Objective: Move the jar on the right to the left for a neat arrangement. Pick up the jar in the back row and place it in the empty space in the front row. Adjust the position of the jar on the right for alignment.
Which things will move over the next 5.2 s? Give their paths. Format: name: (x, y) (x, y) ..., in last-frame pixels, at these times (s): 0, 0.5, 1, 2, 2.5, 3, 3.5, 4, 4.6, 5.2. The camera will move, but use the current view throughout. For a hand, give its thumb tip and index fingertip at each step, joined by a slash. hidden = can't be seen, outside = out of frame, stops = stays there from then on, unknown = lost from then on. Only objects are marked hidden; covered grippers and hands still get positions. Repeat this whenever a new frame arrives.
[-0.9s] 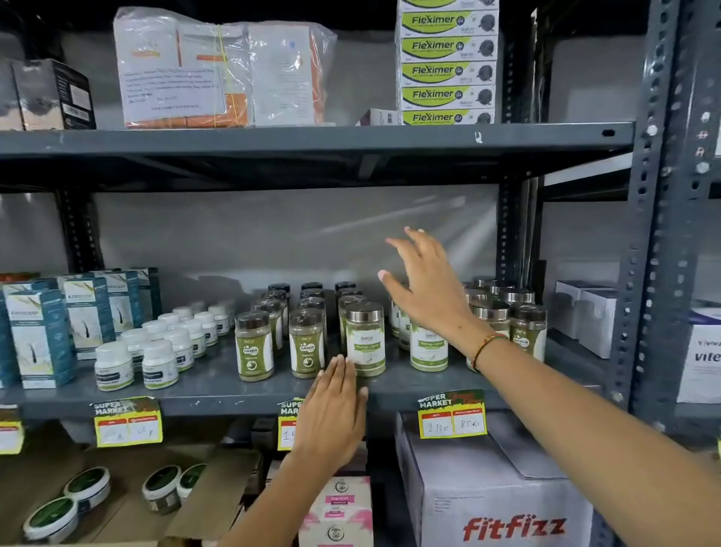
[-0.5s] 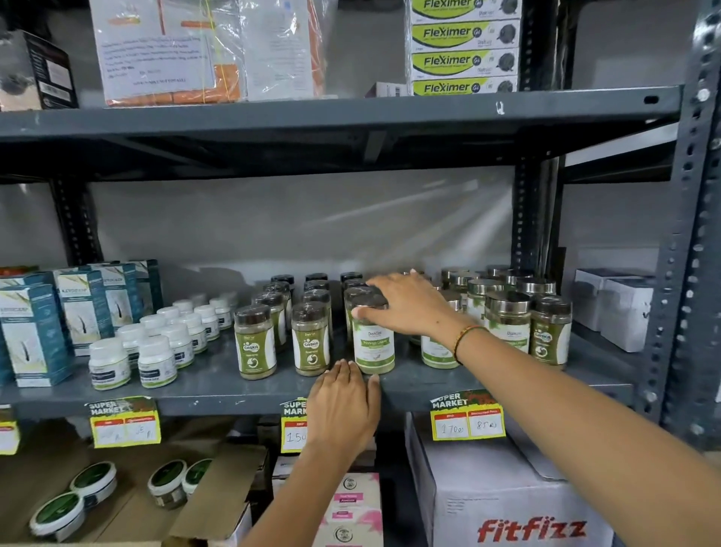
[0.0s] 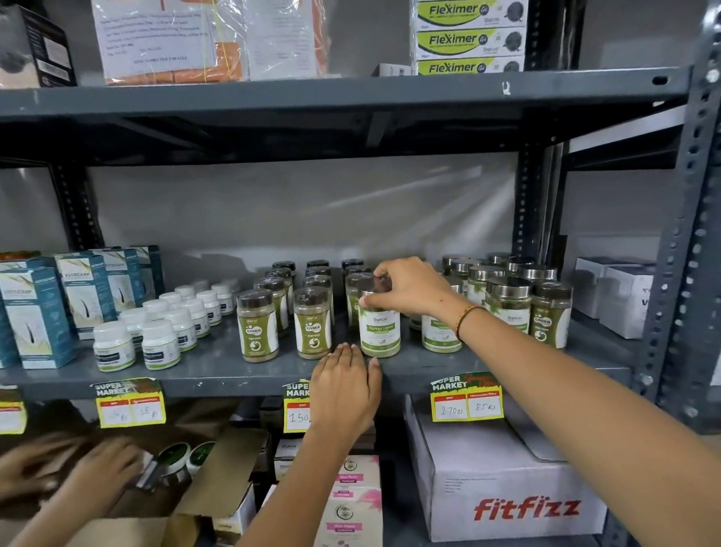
silver-lidded jar with white and green label: (380, 319) (479, 324) (625, 321) (611, 324) stops
dark-lidded jar with olive green label: (550, 317) (550, 317) (550, 317) (550, 317) (552, 318) (549, 246) (412, 252) (375, 318) stops
left hand: (372, 360)/(354, 348) (370, 366)/(355, 359) (371, 370)/(355, 367) (370, 370)/(354, 368) (371, 371)/(353, 373) (372, 367)/(355, 363) (372, 362)/(355, 350) (372, 360)/(352, 343) (372, 362)/(352, 350) (371, 367)/(351, 361)
right hand: (358, 300)/(379, 287) (452, 284)/(467, 271) (579, 289)/(607, 275) (559, 272)/(575, 252) (539, 309)/(542, 284) (541, 254)/(542, 215) (410, 252)/(409, 220) (369, 313)/(363, 280) (368, 296)/(370, 259) (548, 267)/(549, 255)

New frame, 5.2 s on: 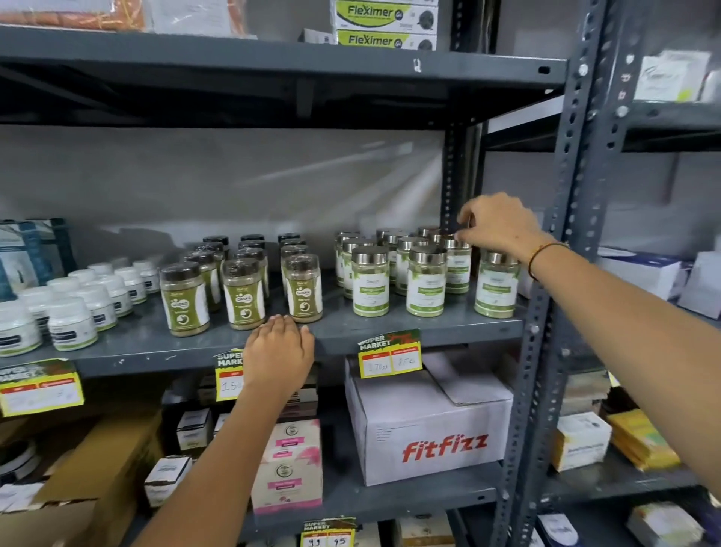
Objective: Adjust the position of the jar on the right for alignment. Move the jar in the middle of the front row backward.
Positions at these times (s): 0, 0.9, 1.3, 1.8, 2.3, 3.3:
silver-lidded jar with white and green label: (497, 284) (480, 277) stops
right hand: (458, 235)/(460, 225) (463, 267)/(467, 245) (466, 268)/(466, 245) (413, 270)/(426, 254) (401, 257)/(419, 227) (282, 285)/(286, 253)

